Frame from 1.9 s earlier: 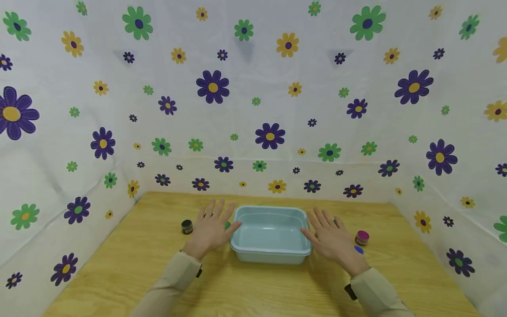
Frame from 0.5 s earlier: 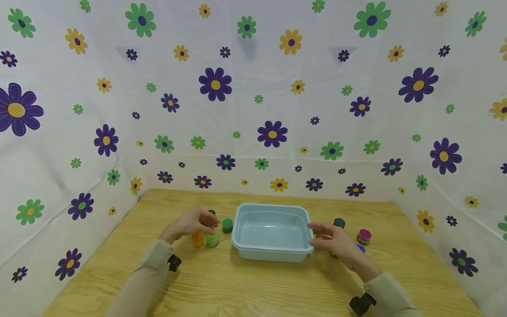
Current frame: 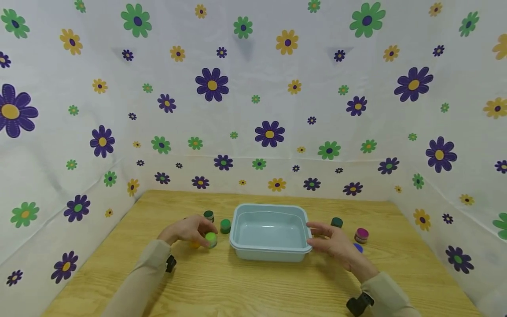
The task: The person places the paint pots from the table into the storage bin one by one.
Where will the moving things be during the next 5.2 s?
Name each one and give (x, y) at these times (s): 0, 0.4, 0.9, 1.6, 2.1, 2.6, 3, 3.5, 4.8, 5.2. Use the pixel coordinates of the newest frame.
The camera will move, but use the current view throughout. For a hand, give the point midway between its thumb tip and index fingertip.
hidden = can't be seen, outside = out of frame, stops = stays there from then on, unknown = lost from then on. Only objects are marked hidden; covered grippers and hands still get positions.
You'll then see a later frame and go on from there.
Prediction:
lime green paint pot: (211, 240) (211, 240) (212, 235) (223, 216) (243, 211) (262, 216) (275, 221) (283, 221) (287, 229) (290, 229)
left hand: (217, 236) (217, 238) (219, 233) (229, 214) (248, 209) (266, 214) (279, 219) (286, 219) (290, 228) (292, 225)

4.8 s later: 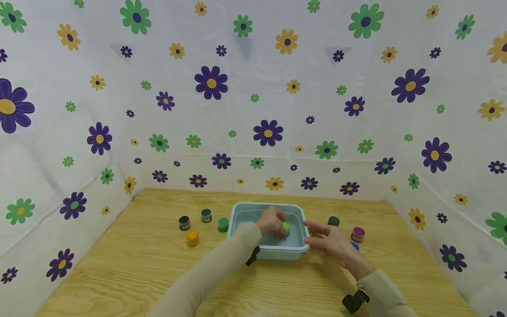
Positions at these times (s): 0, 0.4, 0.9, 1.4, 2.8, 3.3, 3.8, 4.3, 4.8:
green paint pot: (223, 225) (223, 225) (223, 225) (223, 225) (222, 225) (223, 225) (222, 213) (226, 203) (237, 203)
left hand: (287, 226) (289, 224) (286, 222) (274, 210) (228, 219) (227, 220) (228, 209) (232, 199) (243, 200)

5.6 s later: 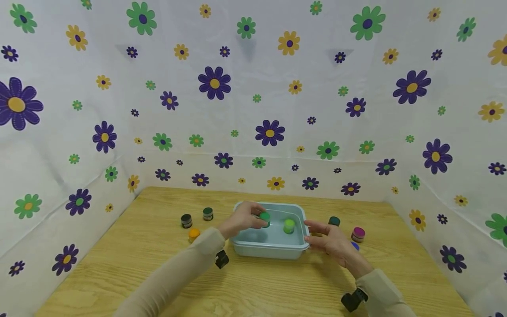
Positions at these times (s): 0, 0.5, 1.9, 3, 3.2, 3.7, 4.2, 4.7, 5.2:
green paint pot: (265, 219) (276, 231) (283, 235) (289, 234) stops
left hand: (269, 218) (279, 229) (285, 232) (286, 232) (285, 229) (277, 220) (258, 209) (234, 212) (213, 218)

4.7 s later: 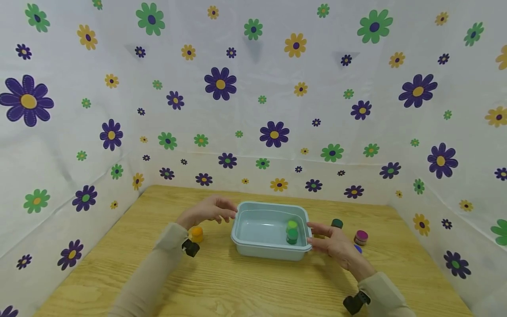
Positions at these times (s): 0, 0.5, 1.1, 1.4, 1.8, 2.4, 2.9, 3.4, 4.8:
orange paint pot: (196, 233) (196, 233) (198, 234) (198, 234) (201, 230) (218, 210) (230, 203) (248, 204) (280, 219)
left hand: (237, 212) (217, 217) (205, 231) (204, 233) (206, 228) (224, 208) (236, 201) (253, 201) (283, 219)

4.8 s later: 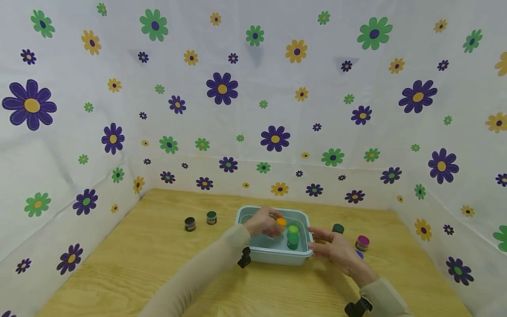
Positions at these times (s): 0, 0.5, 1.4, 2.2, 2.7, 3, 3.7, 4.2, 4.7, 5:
left hand: (284, 223) (282, 227) (282, 227) (279, 220) (265, 209) (250, 206) (218, 205) (217, 211) (219, 216) (221, 215)

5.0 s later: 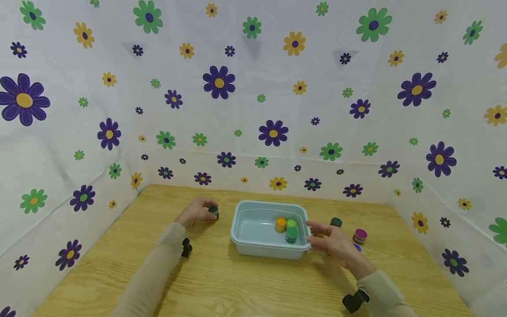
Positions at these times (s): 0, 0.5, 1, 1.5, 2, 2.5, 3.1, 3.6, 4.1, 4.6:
dark green paint pot: (213, 212) (216, 204) (227, 198) (246, 206) (256, 210) (266, 218) (275, 228) (277, 233) stops
left hand: (219, 211) (223, 202) (234, 197) (252, 204) (261, 208) (271, 215) (279, 227) stops

